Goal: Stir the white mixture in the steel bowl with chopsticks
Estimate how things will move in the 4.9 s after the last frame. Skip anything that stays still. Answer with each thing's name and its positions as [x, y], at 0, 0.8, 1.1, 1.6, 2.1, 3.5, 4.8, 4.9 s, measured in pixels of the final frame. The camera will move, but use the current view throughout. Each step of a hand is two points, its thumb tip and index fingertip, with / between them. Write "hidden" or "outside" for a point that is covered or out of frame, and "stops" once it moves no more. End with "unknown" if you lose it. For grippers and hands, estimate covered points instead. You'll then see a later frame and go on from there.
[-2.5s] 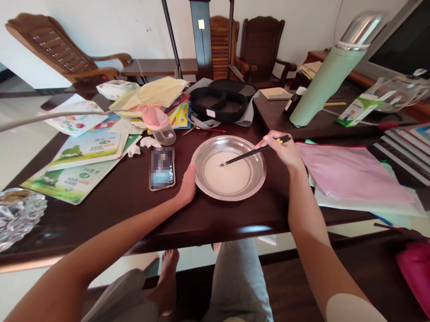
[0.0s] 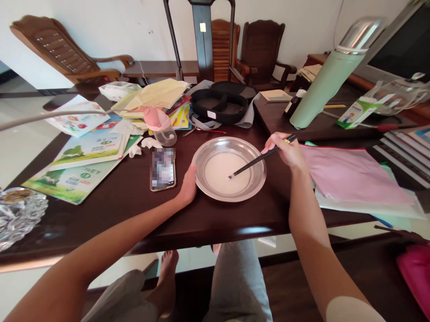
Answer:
pair of black chopsticks: [263, 157] [263, 151] [251, 155] [256, 152] [259, 150] [260, 151] [252, 155] [262, 149]
right hand: [268, 135]/[268, 149] [269, 134]/[268, 147] [260, 141]/[260, 151] [264, 139]/[264, 149] [266, 135]/[267, 147] [267, 136]/[268, 148] [261, 142]/[261, 151] [268, 134]/[268, 147]

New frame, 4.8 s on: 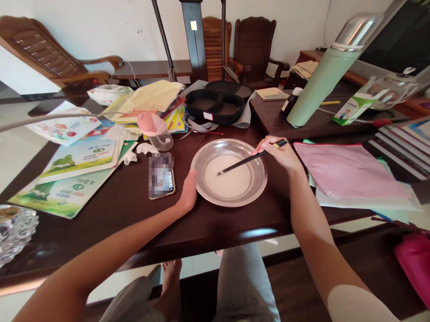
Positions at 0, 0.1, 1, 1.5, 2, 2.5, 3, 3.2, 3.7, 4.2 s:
pair of black chopsticks: [253, 157] [262, 151] [263, 150] [267, 154] [265, 158] [257, 158] [255, 157] [265, 159] [257, 161] [252, 157]
right hand: [261, 144]/[262, 153] [268, 136]/[268, 148] [269, 135]/[269, 147] [274, 132]/[273, 148] [271, 135]/[271, 150] [265, 141]/[265, 152] [263, 142]/[264, 152] [271, 137]/[271, 151] [265, 142]/[266, 153] [263, 144]/[263, 153]

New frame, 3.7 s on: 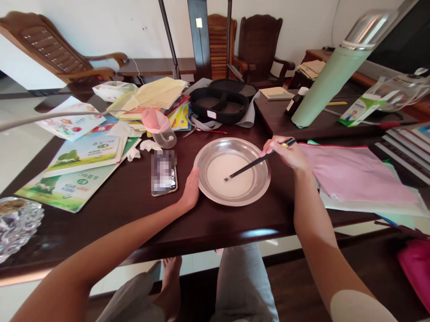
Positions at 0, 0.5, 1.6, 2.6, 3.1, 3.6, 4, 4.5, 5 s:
pair of black chopsticks: [260, 160] [256, 156] [272, 154] [272, 157] [272, 159] [270, 158] [269, 154] stops
right hand: [270, 142]/[270, 153] [267, 143]/[267, 152] [277, 134]/[276, 148] [278, 135]/[277, 150] [278, 136]/[278, 151] [276, 138]/[275, 151] [276, 136]/[275, 149] [274, 136]/[273, 149] [272, 138]/[272, 150]

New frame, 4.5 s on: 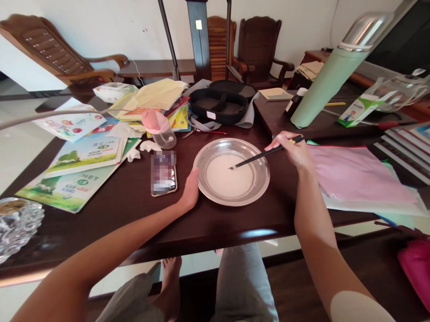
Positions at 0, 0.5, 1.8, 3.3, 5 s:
pair of black chopsticks: [266, 153] [265, 154] [249, 161] [253, 157] [267, 154]
right hand: [273, 137]/[272, 149] [271, 138]/[271, 150] [258, 149]/[259, 157] [260, 145]/[262, 153] [273, 138]/[273, 150]

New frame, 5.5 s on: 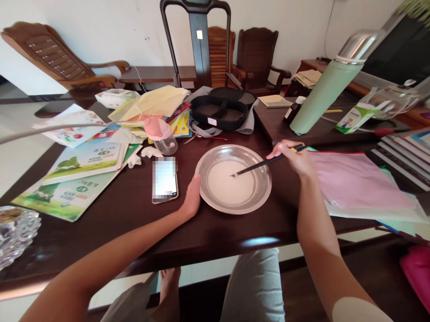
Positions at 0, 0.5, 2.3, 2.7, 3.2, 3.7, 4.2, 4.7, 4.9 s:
pair of black chopsticks: [268, 161] [273, 161] [270, 158] [264, 158] [267, 160] [271, 162] [269, 167] [265, 168] [258, 161]

